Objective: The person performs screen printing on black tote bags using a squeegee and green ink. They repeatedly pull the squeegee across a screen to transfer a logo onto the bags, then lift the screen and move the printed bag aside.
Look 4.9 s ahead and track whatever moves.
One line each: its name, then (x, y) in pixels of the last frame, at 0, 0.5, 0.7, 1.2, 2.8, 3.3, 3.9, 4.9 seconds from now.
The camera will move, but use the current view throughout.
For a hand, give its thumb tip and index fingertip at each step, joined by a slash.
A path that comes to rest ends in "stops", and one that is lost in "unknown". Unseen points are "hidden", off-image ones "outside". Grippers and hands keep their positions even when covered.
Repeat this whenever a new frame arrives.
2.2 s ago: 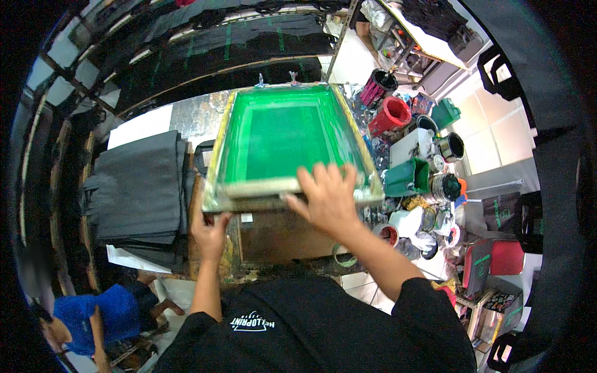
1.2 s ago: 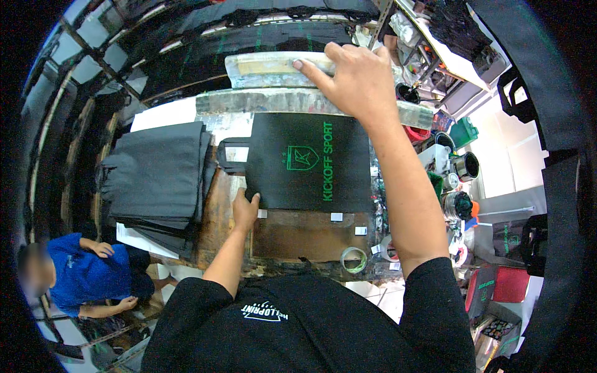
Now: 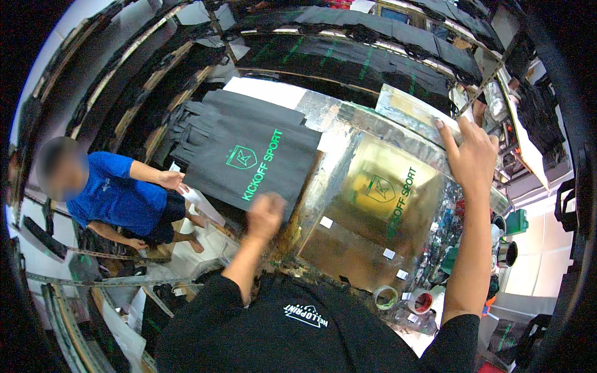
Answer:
screen printing frame with green ink: (420, 149) (421, 146) (426, 144) (426, 147) (408, 168) (385, 191) stops
wooden squeegee: (426, 119) (431, 118) (432, 115) (434, 121) (417, 141) (381, 211) (377, 201) (404, 137)
black tote bag: (256, 139) (256, 139) (245, 138) (255, 141) (319, 161) stops
left hand: (278, 202)/(272, 198) (297, 177)/(289, 171) (279, 172)/(267, 165) (286, 163)/(282, 167) (350, 197)/(356, 175) (298, 207)/(318, 214) (298, 206)/(314, 217) (309, 209)/(306, 243)
right hand: (441, 125)/(461, 134) (440, 123)/(460, 131) (442, 121)/(461, 130) (436, 120)/(456, 130) (423, 152)/(445, 153) (393, 234)/(401, 214) (391, 214)/(393, 197) (412, 151)/(416, 133)

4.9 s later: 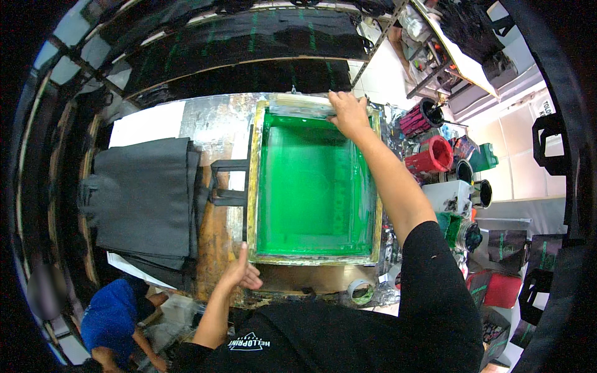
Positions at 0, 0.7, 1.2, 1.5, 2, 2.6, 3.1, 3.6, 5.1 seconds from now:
screen printing frame with green ink: (315, 182) (315, 182) (315, 182) (315, 182) (317, 185) (325, 186) (332, 143) (329, 138) (336, 142)
wooden squeegee: (314, 106) (316, 121) (312, 208) (311, 243) (312, 248) (325, 228) (345, 121) (345, 115) (324, 108)
black tote bag: (229, 183) (229, 183) (229, 183) (229, 183) (229, 183) (229, 183) (314, 185) (272, 212) (133, 367)
left hand: (241, 241)/(258, 269) (303, 123)/(284, 116) (299, 214)/(281, 209) (298, 249)/(281, 242) (265, 260)/(245, 238) (241, 238)/(210, 213) (264, 228)/(239, 218) (182, 207)/(181, 203) (182, 201)/(178, 204)
right hand: (331, 119)/(329, 96) (330, 125)/(326, 116) (329, 208)/(327, 204) (327, 243)/(325, 239) (327, 260)/(319, 247) (330, 239)/(342, 209) (341, 129)/(380, 104) (341, 120)/(378, 94) (355, 117)/(388, 99)

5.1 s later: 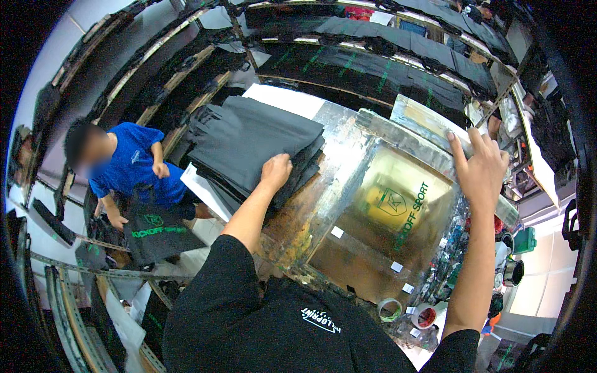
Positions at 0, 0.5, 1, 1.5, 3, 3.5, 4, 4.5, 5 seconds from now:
screen printing frame with green ink: (434, 160) (432, 159) (437, 158) (433, 164) (401, 203) stops
wooden squeegee: (438, 128) (444, 132) (448, 134) (442, 140) (411, 175) (418, 156) (418, 155) (404, 186) (373, 250)
black tote bag: (257, 145) (366, 196) (395, 206) (395, 207) (334, 170) stops
left hand: (293, 164)/(288, 164) (386, 233)/(385, 222) (394, 251)/(402, 237) (392, 254)/(396, 235) (315, 220)/(324, 236) (326, 224)/(322, 255) (410, 156)/(401, 141) (394, 185)/(384, 174) (364, 249)/(356, 237)
right hand: (453, 135)/(470, 136) (445, 135)/(466, 135) (453, 130)/(472, 142) (444, 141)/(466, 148) (417, 187)/(420, 171) (424, 166)/(428, 147) (424, 165)/(424, 155) (413, 192)/(413, 186) (385, 257)/(386, 250)

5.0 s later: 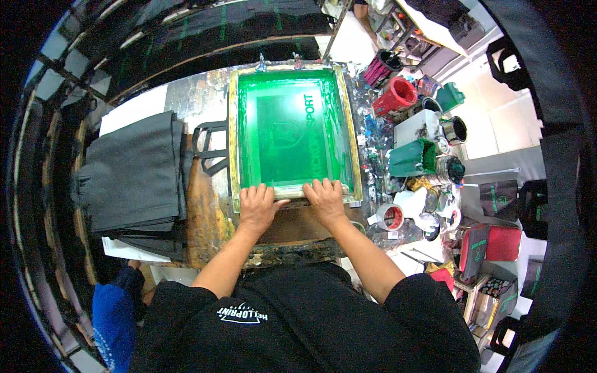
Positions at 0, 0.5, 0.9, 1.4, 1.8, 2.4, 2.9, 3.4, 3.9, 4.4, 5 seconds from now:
screen printing frame with green ink: (293, 132) (293, 132) (295, 134) (303, 107) (295, 76) (294, 62) (310, 77) (312, 75) (307, 76) (306, 67) (298, 71)
wooden squeegee: (294, 193) (297, 191) (293, 189) (298, 82) (293, 39) (291, 25) (290, 45) (291, 46) (284, 45) (291, 33) (294, 34)
black tote bag: (212, 147) (212, 147) (212, 147) (212, 147) (293, 140) (277, 133) (162, 192) (103, 325) (103, 325) (103, 325) hidden
black tote bag: (131, 173) (131, 173) (131, 173) (131, 173) (131, 173) (131, 173) (131, 173) (131, 173) (132, 170) (216, 149) (293, 138)
left hand: (285, 199)/(269, 192) (249, 213)/(228, 193) (242, 216)/(225, 195) (211, 130)/(184, 111) (252, 185)/(225, 175) (216, 145)/(208, 138) (107, 228)/(99, 227) (166, 172)/(163, 173) (176, 171)/(170, 172) (275, 146)/(270, 145) (314, 179)/(316, 162)
right hand: (311, 192)/(307, 184) (311, 198)/(302, 183) (308, 195)/(300, 180) (289, 90)/(318, 67) (283, 37)/(320, 24) (288, 21)/(324, 15) (297, 48)/(328, 35) (301, 50)/(331, 34) (304, 45)/(331, 31) (292, 33)/(325, 24) (285, 28)/(322, 18)

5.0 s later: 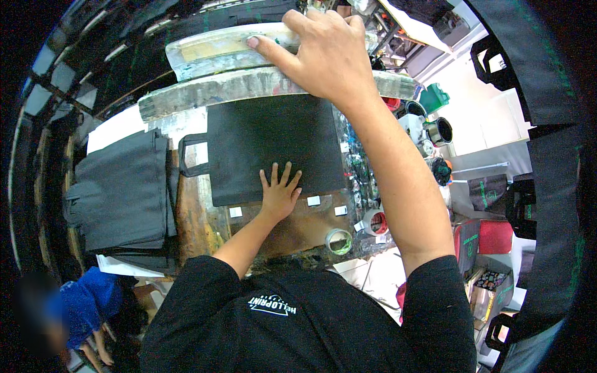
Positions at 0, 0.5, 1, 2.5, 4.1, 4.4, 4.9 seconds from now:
screen printing frame with green ink: (275, 84) (255, 83) (256, 152) (271, 141) stops
wooden squeegee: (266, 50) (257, 43) (278, 168) (266, 95) (271, 150) (277, 189) (280, 197)
black tote bag: (276, 149) (272, 148) (194, 158) stops
left hand: (299, 189)/(300, 172) (306, 191)/(297, 170) (188, 214)/(220, 194) (204, 223)/(227, 224) (260, 158)/(242, 155) (268, 199)/(249, 196) (251, 224)/(217, 199)
right hand: (255, 46)/(295, 31) (268, 46)/(303, 28) (306, 177)/(300, 151) (279, 103)/(275, 87) (285, 149)/(282, 145) (294, 191)/(290, 186) (295, 203)/(284, 189)

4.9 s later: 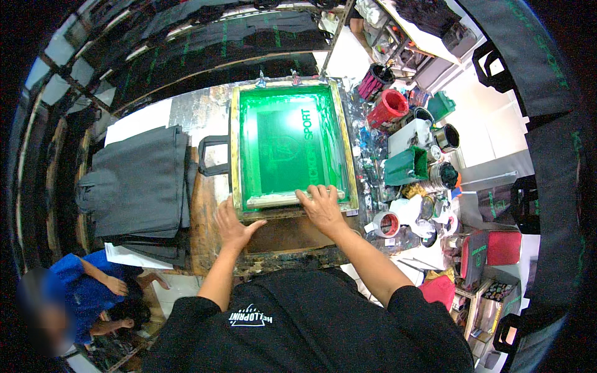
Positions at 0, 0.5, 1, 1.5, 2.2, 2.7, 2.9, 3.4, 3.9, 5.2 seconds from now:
screen printing frame with green ink: (291, 145) (291, 147) (288, 119) (290, 90) (290, 91) (292, 91) (302, 91) (299, 91) (289, 92) (291, 88)
wooden squeegee: (294, 197) (294, 201) (283, 91) (285, 56) (283, 62) (277, 66) (287, 66) (285, 65) (280, 64) (285, 55)
black tote bag: (215, 155) (215, 155) (215, 155) (290, 155) (229, 170) (143, 216) (108, 300) (108, 300) (108, 300) hidden
left hand: (264, 222)/(233, 196) (249, 229)/(228, 208) (230, 157)/(198, 144) (247, 202)/(229, 190) (158, 187)/(152, 177) (97, 252)/(90, 253) (108, 217)/(106, 218) (182, 183)/(174, 183) (166, 178)/(164, 182) unknown
right hand: (308, 204)/(298, 190) (307, 210)/(298, 195) (283, 94)/(310, 76) (280, 54)/(315, 48) (283, 60)/(317, 54) (286, 67)/(314, 60) (299, 67)/(325, 57) (295, 66)/(322, 57) (286, 63)/(319, 59) (284, 46)/(321, 50)

